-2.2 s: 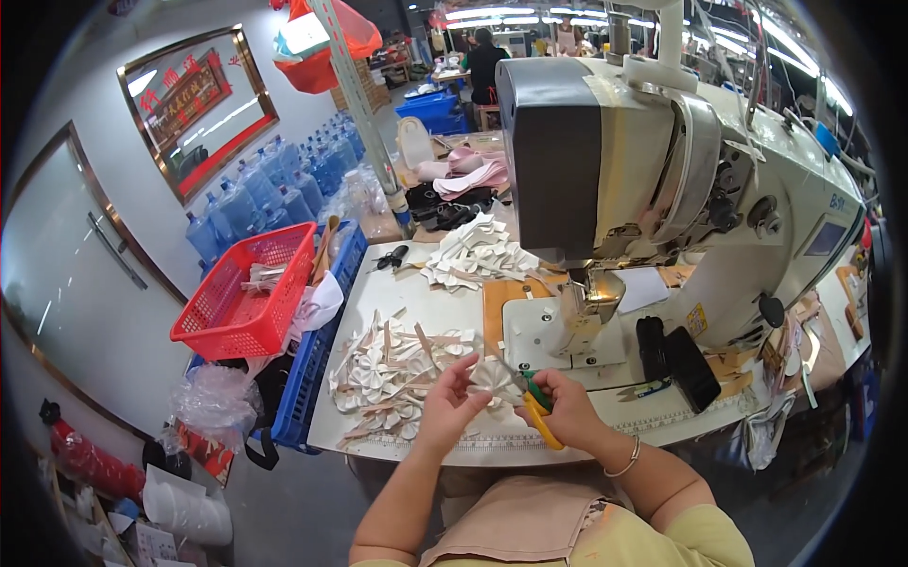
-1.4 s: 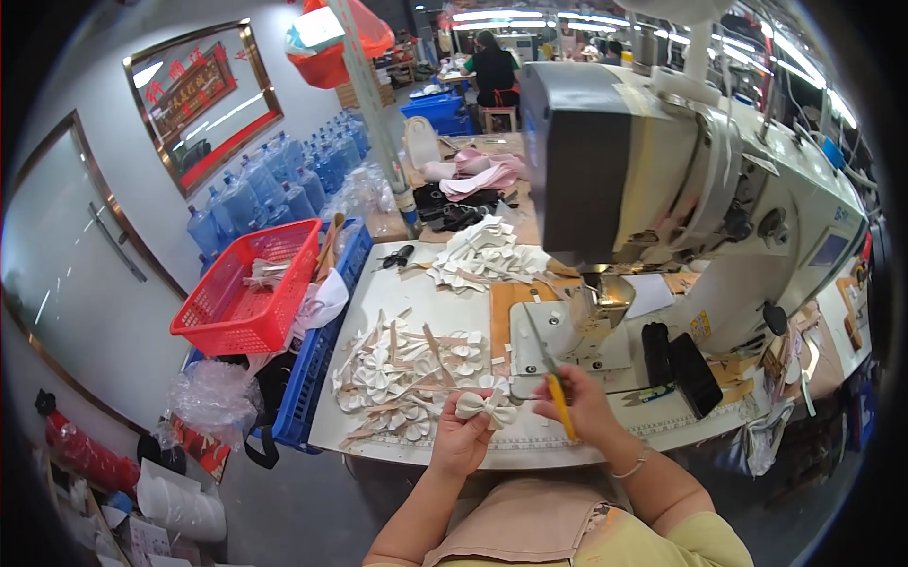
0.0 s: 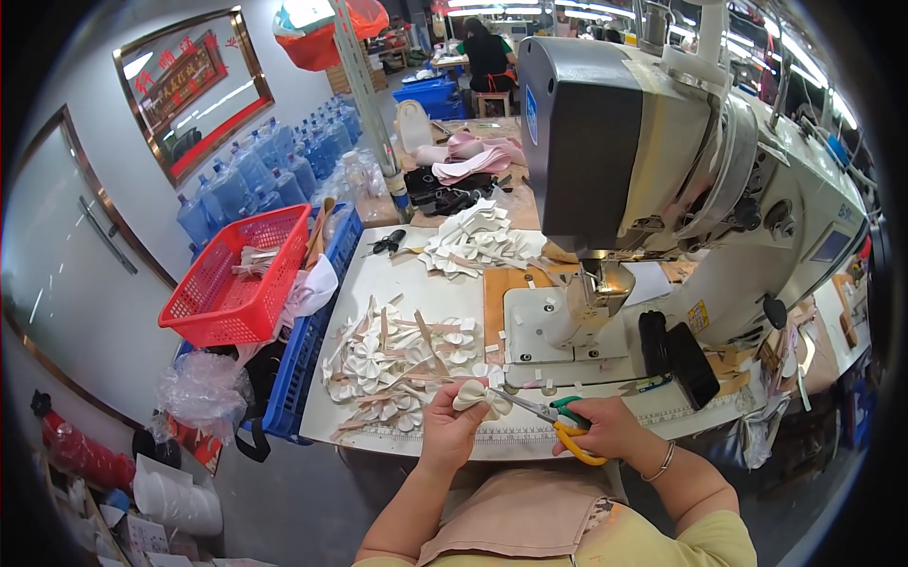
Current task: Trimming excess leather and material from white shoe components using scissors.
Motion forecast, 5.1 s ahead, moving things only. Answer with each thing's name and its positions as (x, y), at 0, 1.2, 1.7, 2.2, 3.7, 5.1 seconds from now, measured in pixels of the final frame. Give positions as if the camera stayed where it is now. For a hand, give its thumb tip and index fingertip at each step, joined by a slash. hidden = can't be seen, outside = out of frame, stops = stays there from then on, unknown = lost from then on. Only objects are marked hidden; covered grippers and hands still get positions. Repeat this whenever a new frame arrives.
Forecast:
scissors with green and yellow handles: (556, 420) (568, 380) (557, 359) (506, 390) (541, 408) (585, 389)
white leather bow with strap: hidden (456, 392) (486, 418) (471, 415) (466, 422) hidden
left hand: (484, 407)/(474, 386) (494, 334)/(505, 331) (485, 429)/(490, 413) (483, 425)/(465, 405) (470, 419)/(452, 412) (505, 347)/(496, 300)
right hand: (555, 454)/(563, 415) (549, 400)/(564, 378) (527, 370)/(545, 353) (494, 409)/(504, 390) (557, 439)/(552, 398) (591, 414)/(604, 381)

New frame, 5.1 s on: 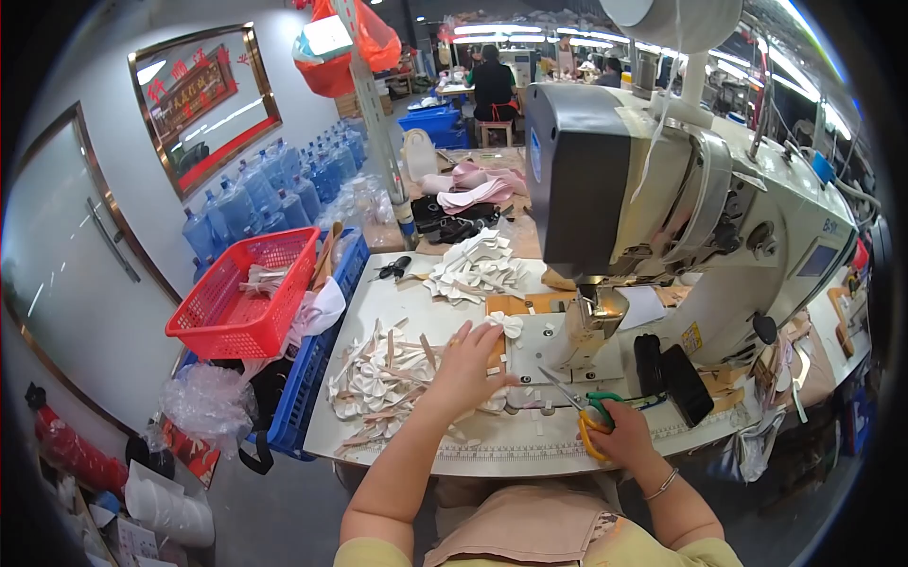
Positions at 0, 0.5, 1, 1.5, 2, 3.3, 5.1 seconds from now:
scissors with green and yellow handles: (583, 411) (589, 411) (561, 407) (550, 369) (529, 418) (566, 425) (499, 396)
white leather bow with strap: hidden hidden (505, 399) (485, 438) (462, 433) (478, 426) hidden
left hand: (507, 371)/(499, 326) (495, 296)/(501, 289) (512, 397)/(516, 379) (489, 446)/(484, 430) (472, 444)/(452, 434) (486, 435)/(478, 413) (446, 426)/(437, 411)
right hand: (589, 435)/(602, 403) (585, 433)/(602, 402) (539, 424)/(558, 400) (520, 381)/(539, 364) (513, 433)/(521, 409) (556, 452)/(561, 429) (483, 414)/(485, 414)

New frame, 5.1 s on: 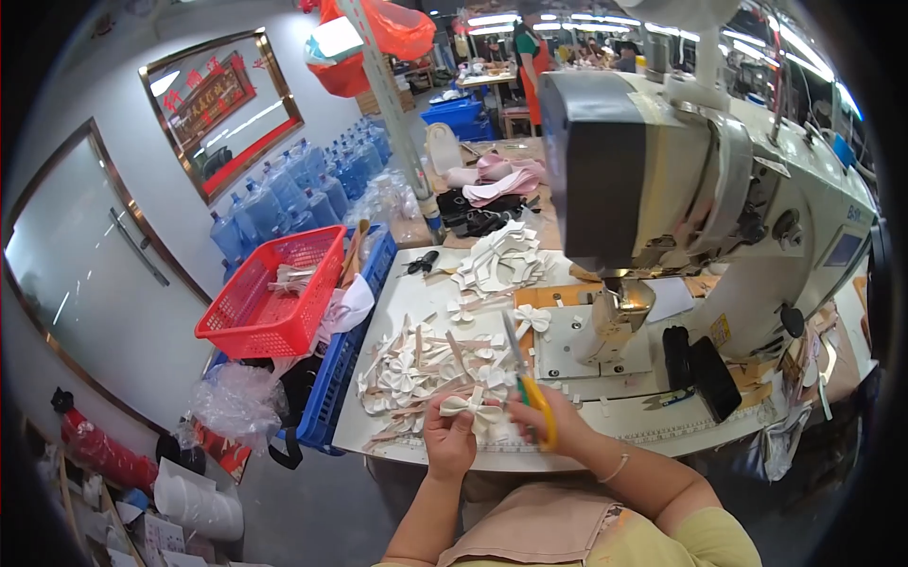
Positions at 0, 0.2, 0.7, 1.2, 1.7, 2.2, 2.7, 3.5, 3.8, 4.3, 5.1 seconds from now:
scissors with green and yellow handles: (528, 388) (553, 421) (552, 419) (604, 405) (604, 397) (593, 397) (547, 372) (631, 398) stops
white leather bow with strap: (471, 408) (469, 407) (481, 413) (432, 397) hidden hidden hidden hidden hidden hidden hidden
white leather bow with strap: (461, 310) (461, 310) (461, 310) (461, 310) (461, 287) (471, 298) (498, 413) hidden hidden hidden hidden
pile of white bows with straps: (426, 373) (426, 373) (426, 373) (426, 373) (426, 373) (426, 373) (426, 373) (440, 369) (437, 349) (457, 349) (443, 348)
left hand: (474, 418)/(466, 403) (467, 411)/(456, 400) (480, 414)/(470, 403) (441, 398)/(428, 383) (467, 299)/(462, 300) (464, 312)/(476, 299) (478, 425)/(495, 414) (449, 426)/(398, 370) (485, 400)/(427, 361) (487, 420)/(434, 355) (485, 409)/(438, 338)
right hand: (512, 406)/(514, 406) (556, 453)/(559, 422) (557, 454)/(562, 416) (604, 431)/(617, 400) (603, 426)/(626, 400) (590, 422)/(608, 395) (526, 388)/(540, 362) (491, 414)/(508, 347) (473, 375)/(484, 334) (609, 429)/(622, 394) (466, 369)/(475, 322)

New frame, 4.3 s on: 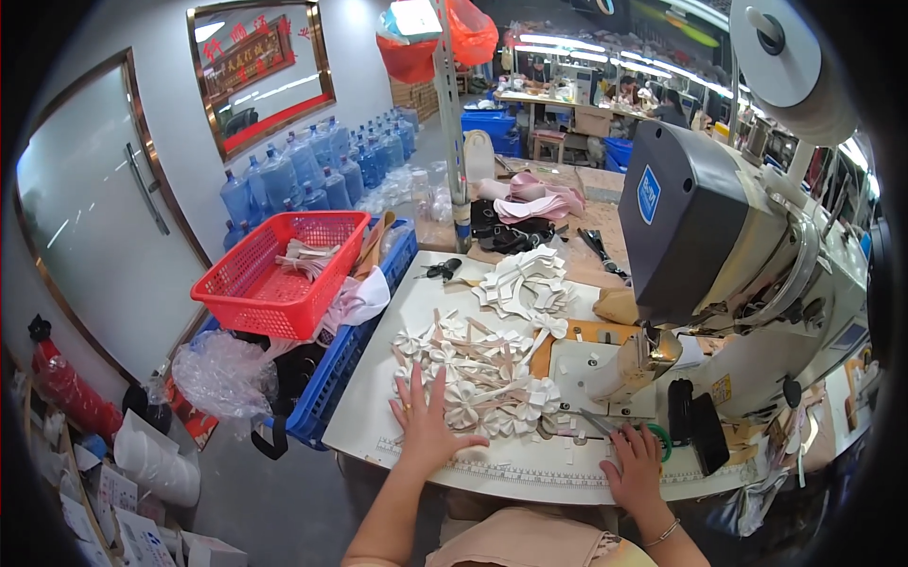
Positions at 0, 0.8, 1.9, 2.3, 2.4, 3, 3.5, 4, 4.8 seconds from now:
pile of white bows with straps: (475, 373) (455, 367) (490, 363) (479, 370) (485, 361) stops
red plastic basket: (284, 274) (284, 274) (284, 274) (284, 274) (275, 275) (287, 286) (279, 290) (279, 299) (273, 293)
tied bundle of beige strips: hidden (285, 254) (285, 254) (285, 254) (285, 254) (285, 254) (299, 231) (308, 231) (293, 192)
bundle of white leather strips: hidden hidden hidden hidden hidden (324, 252) (312, 246) (314, 249) (282, 204)
left hand: (484, 445)/(441, 371) (482, 433)/(447, 354) (503, 392)/(499, 336) (394, 334)/(382, 286) (333, 311)/(319, 287) (317, 388)/(318, 378) (318, 394)/(320, 383) (320, 398)/(317, 384) (307, 394)/(308, 377)
right hand: (600, 469)/(618, 437) (471, 390)/(486, 344) (491, 450)/(510, 386) (495, 454)/(510, 406) (496, 450)/(511, 403) (368, 262)/(364, 240) (345, 263)/(339, 247) (332, 250)/(340, 237) (311, 218)/(318, 201)

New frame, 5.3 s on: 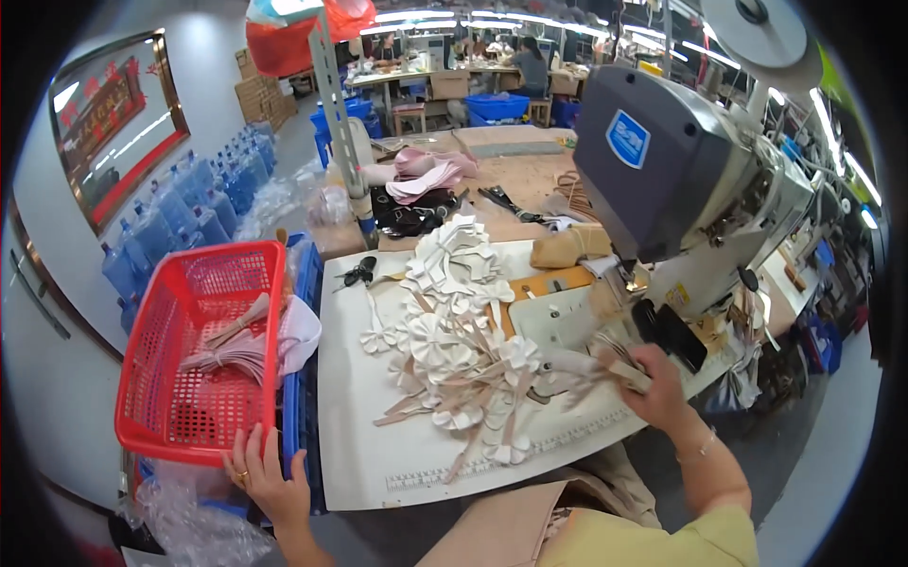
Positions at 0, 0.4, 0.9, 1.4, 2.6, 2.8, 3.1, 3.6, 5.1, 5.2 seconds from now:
tied bundle of beige strips: (621, 361) (676, 313) (654, 335) stops
bundle of white leather strips: (585, 369) (665, 326) (622, 393) (630, 412) (599, 388) (624, 392) (634, 388) stops
white leather bow with strap: hidden hidden hidden hidden (476, 418) (479, 418) (491, 400) (506, 421) (531, 433) (543, 441)
single white leather strip: hidden hidden hidden hidden hidden hidden hidden (559, 368) (594, 402) (582, 399)
left hand: (298, 451)/(273, 434) (531, 438)/(527, 406) (602, 425)/(575, 393) (612, 439)/(591, 409) (463, 443)/(482, 423) (469, 438)/(489, 422) (469, 408)/(478, 386) (490, 427)/(491, 398) (526, 453)/(538, 450) (528, 464)/(544, 458)
right hand: (617, 382)/(624, 356) (672, 333)/(683, 318) (604, 399)/(585, 398) (607, 432)/(610, 426) (567, 398)/(556, 373) (577, 381)/(572, 366) (583, 384)/(584, 375) (574, 381)/(570, 375) (593, 397)/(579, 404) (593, 403)/(581, 410)

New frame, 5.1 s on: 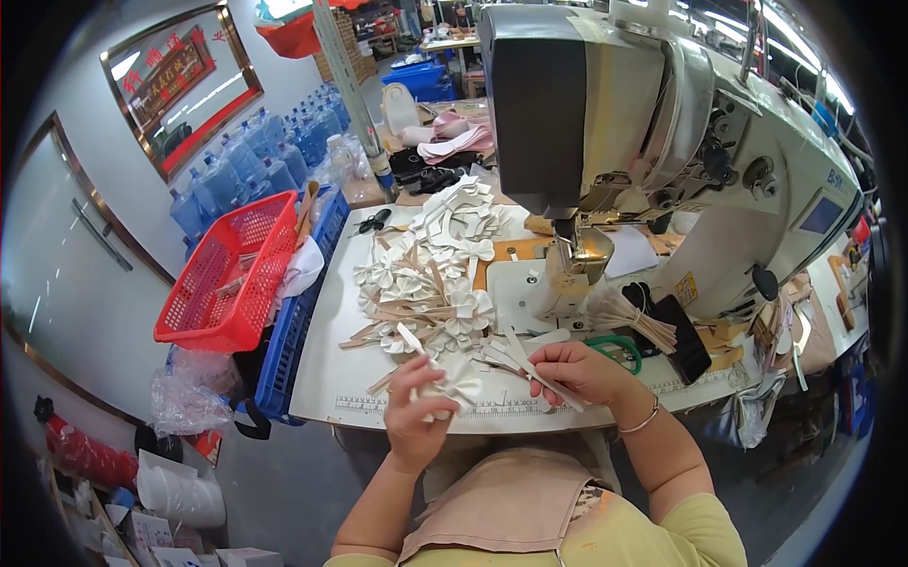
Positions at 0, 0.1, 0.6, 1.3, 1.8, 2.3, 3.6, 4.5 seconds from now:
white leather bow with strap: (453, 383) (474, 398) (472, 419) (451, 403) (463, 400) (465, 399) (487, 407) (500, 417)
single white leather strip: (539, 373) (527, 366) (521, 360) (472, 395) (480, 392) (483, 396) (494, 395) (513, 397)
left hand: (450, 404)/(453, 401) (458, 418)/(469, 415) (468, 439)/(473, 427) (449, 402)/(441, 384) (461, 400)/(456, 382) (465, 402)/(457, 383) (486, 423)/(489, 396) (504, 424)/(505, 398)
right hand: (537, 367)/(524, 371) (536, 374)/(526, 379) (538, 408)/(527, 390) (485, 403)/(488, 400) (489, 396)/(493, 397) (493, 400)/(494, 389) (508, 407)/(497, 389) (522, 415)/(511, 383)

